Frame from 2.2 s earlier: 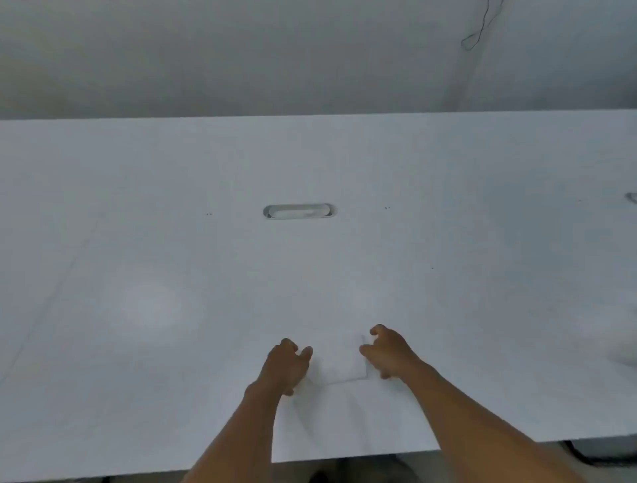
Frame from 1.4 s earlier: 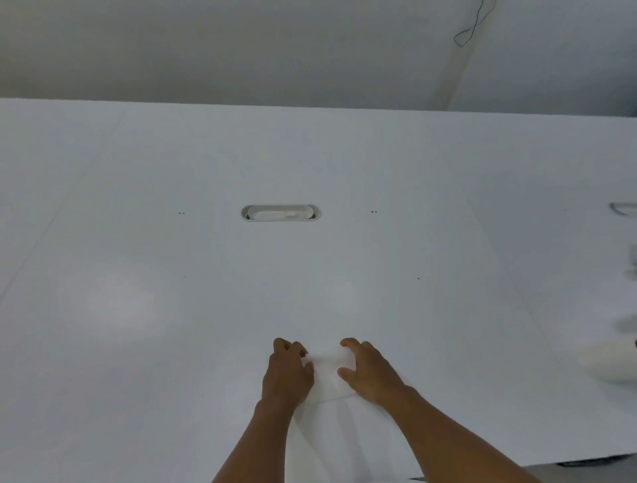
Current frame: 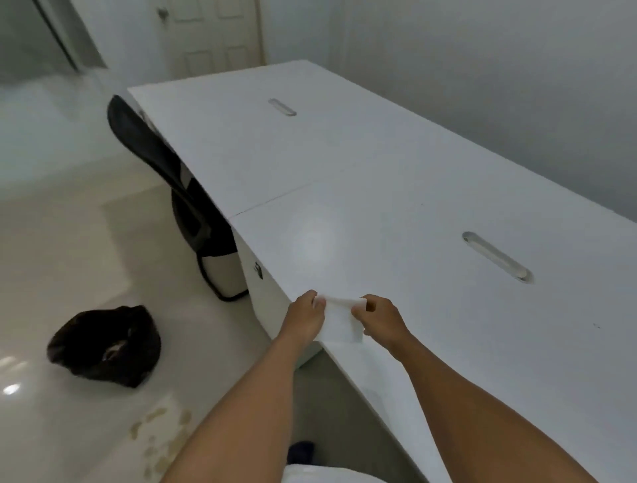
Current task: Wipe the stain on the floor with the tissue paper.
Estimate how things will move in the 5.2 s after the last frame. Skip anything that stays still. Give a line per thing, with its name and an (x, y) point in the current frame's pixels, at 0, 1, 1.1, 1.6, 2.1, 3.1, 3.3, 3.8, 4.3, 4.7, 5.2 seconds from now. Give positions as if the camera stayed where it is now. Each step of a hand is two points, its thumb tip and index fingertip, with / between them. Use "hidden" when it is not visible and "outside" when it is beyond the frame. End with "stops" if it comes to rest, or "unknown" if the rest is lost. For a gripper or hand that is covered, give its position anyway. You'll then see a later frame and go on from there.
white tissue paper: (339, 320) outside outside (113, 453) (193, 429) (198, 439) (197, 441) (212, 425) (196, 464) (205, 447) (191, 472)
left hand: (318, 298)/(320, 312) outside outside (105, 471)/(99, 452) (188, 437)/(181, 425) (168, 469)/(164, 455) outside outside outside outside outside
right hand: (357, 311)/(353, 312) outside/(42, 472) outside/(37, 470) (132, 444)/(120, 431) (202, 425)/(196, 419) (198, 437)/(196, 428) (200, 436)/(199, 431) (219, 424)/(215, 420) (201, 463)/(202, 461) (211, 446)/(209, 443) (193, 468)/(196, 470)

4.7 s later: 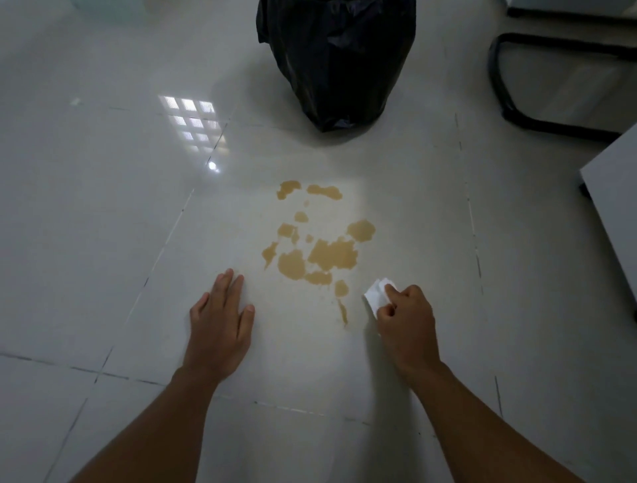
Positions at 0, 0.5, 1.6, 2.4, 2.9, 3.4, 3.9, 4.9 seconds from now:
white tissue paper: (379, 297) (336, 312) (358, 277) (310, 291) (307, 297) (222, 277) (206, 237) (265, 244)
left hand: (247, 307)/(240, 279) (258, 307)/(238, 280) (270, 307)/(236, 278) (269, 308)/(235, 277) (264, 311)/(232, 274) (186, 296)/(174, 261) (191, 297)/(177, 263) (221, 271)/(211, 242)
right hand: (393, 306)/(389, 297) (341, 309)/(349, 318) (365, 283)/(365, 280) (312, 289)/(315, 293) (315, 301)/(318, 298) (225, 279)/(231, 279) (219, 239)/(217, 241) (272, 246)/(269, 244)

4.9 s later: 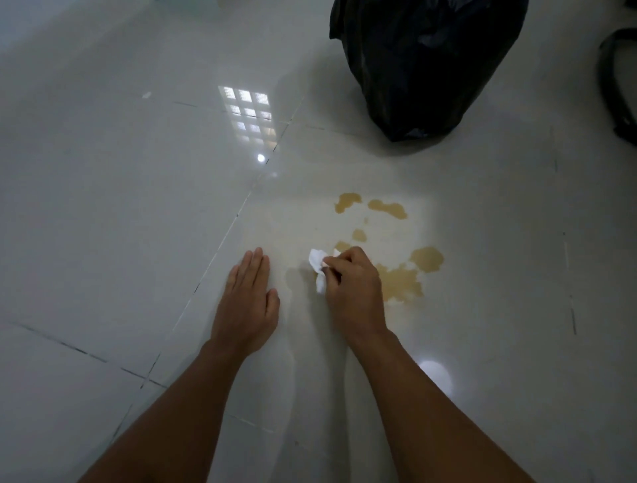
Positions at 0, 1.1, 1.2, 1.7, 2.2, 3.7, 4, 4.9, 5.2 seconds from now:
white tissue paper: (321, 267) (325, 287) (342, 299) (445, 285) (419, 258) (322, 253) (359, 236) (439, 241) (365, 250)
right hand: (329, 270)/(325, 267) (332, 287)/(325, 280) (350, 304)/(343, 296) (452, 294)/(449, 287) (429, 268)/(423, 254) (318, 250)/(329, 262) (358, 238)/(365, 237) (444, 242)/(442, 243) (376, 250)/(372, 249)

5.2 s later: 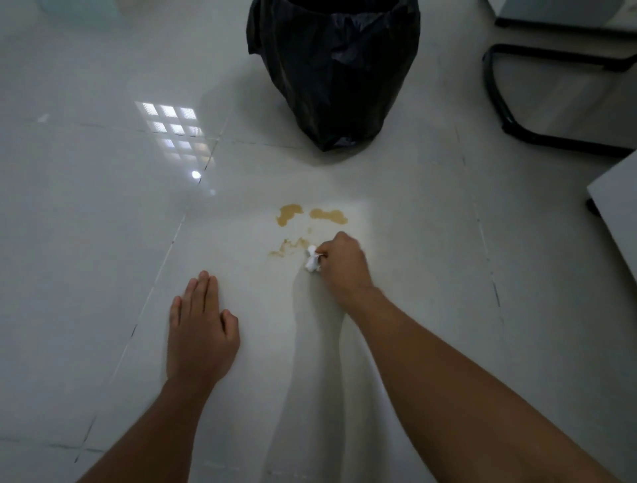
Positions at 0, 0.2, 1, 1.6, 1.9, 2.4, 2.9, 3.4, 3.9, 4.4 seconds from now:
white tissue paper: (313, 259) (293, 260) (345, 219) (308, 202) (269, 217) (332, 215) (272, 263) (289, 281) (279, 230) (270, 254)
left hand: (223, 315)/(209, 284) (224, 316)/(211, 284) (234, 265)/(222, 243) (233, 270)/(220, 243) (231, 272)/(220, 242) (225, 274)/(220, 244) stops
right hand: (322, 258)/(318, 258) (302, 263)/(300, 266) (349, 217)/(345, 225) (316, 207)/(304, 196) (273, 217)/(273, 214) (342, 215)/(332, 210) (276, 268)/(274, 266) (290, 293)/(301, 289) (282, 231)/(284, 230) (274, 254)/(273, 249)

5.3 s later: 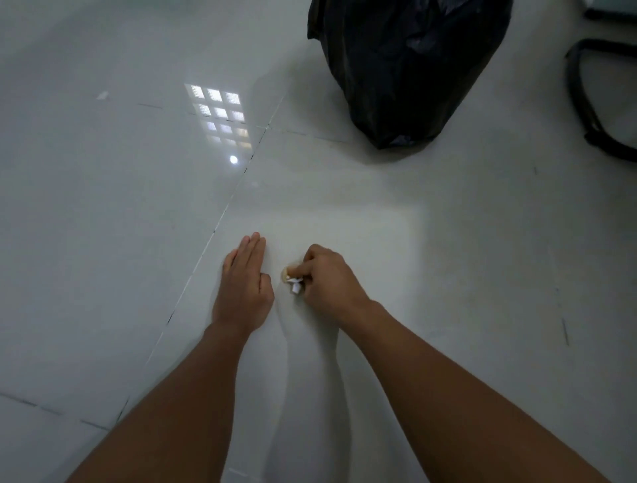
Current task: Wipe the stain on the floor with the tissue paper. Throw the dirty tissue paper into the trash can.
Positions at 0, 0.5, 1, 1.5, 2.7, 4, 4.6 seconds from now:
white tissue paper: (293, 280) (330, 320) (337, 329) (347, 304) (361, 298) (285, 257) (398, 245)
left hand: (257, 274)/(260, 239) (267, 283)/(264, 249) (320, 323)/(327, 295) (338, 299)/(340, 299) (339, 276)/(333, 269) (241, 300)/(236, 269) (247, 297)/(236, 269)
right hand: (295, 281)/(287, 271) (342, 318)/(338, 304) (329, 355)/(339, 322) (343, 309)/(356, 303) (395, 295)/(387, 265) (281, 292)/(276, 257) (374, 272)/(391, 237)

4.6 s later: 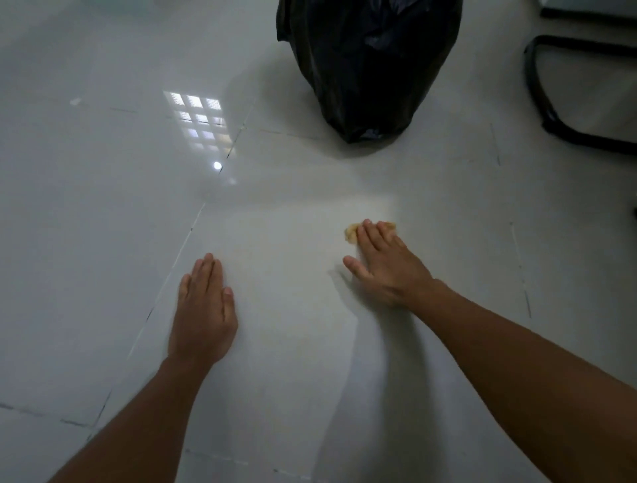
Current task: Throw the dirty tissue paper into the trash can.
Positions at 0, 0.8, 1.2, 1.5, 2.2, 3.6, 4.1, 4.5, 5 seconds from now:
white tissue paper: (369, 232) (393, 301) (426, 308) (337, 294) (276, 206) (374, 237) (339, 355) (280, 302) (208, 329)
left hand: (225, 290)/(214, 264) (225, 290)/(215, 267) (222, 291)/(215, 266) (222, 293)/(218, 266) (206, 303)/(195, 273) (213, 301)/(216, 271) (211, 298)/(217, 270) (184, 289)/(189, 261) (170, 293)/(175, 266)
right hand: (347, 259)/(363, 226) (344, 317)/(390, 294) (379, 327)/(423, 299) (314, 333)/(332, 289) (269, 223)/(270, 201) (362, 256)/(373, 233) (362, 394)/(334, 351) (280, 339)/(279, 300) (213, 371)/(202, 336)

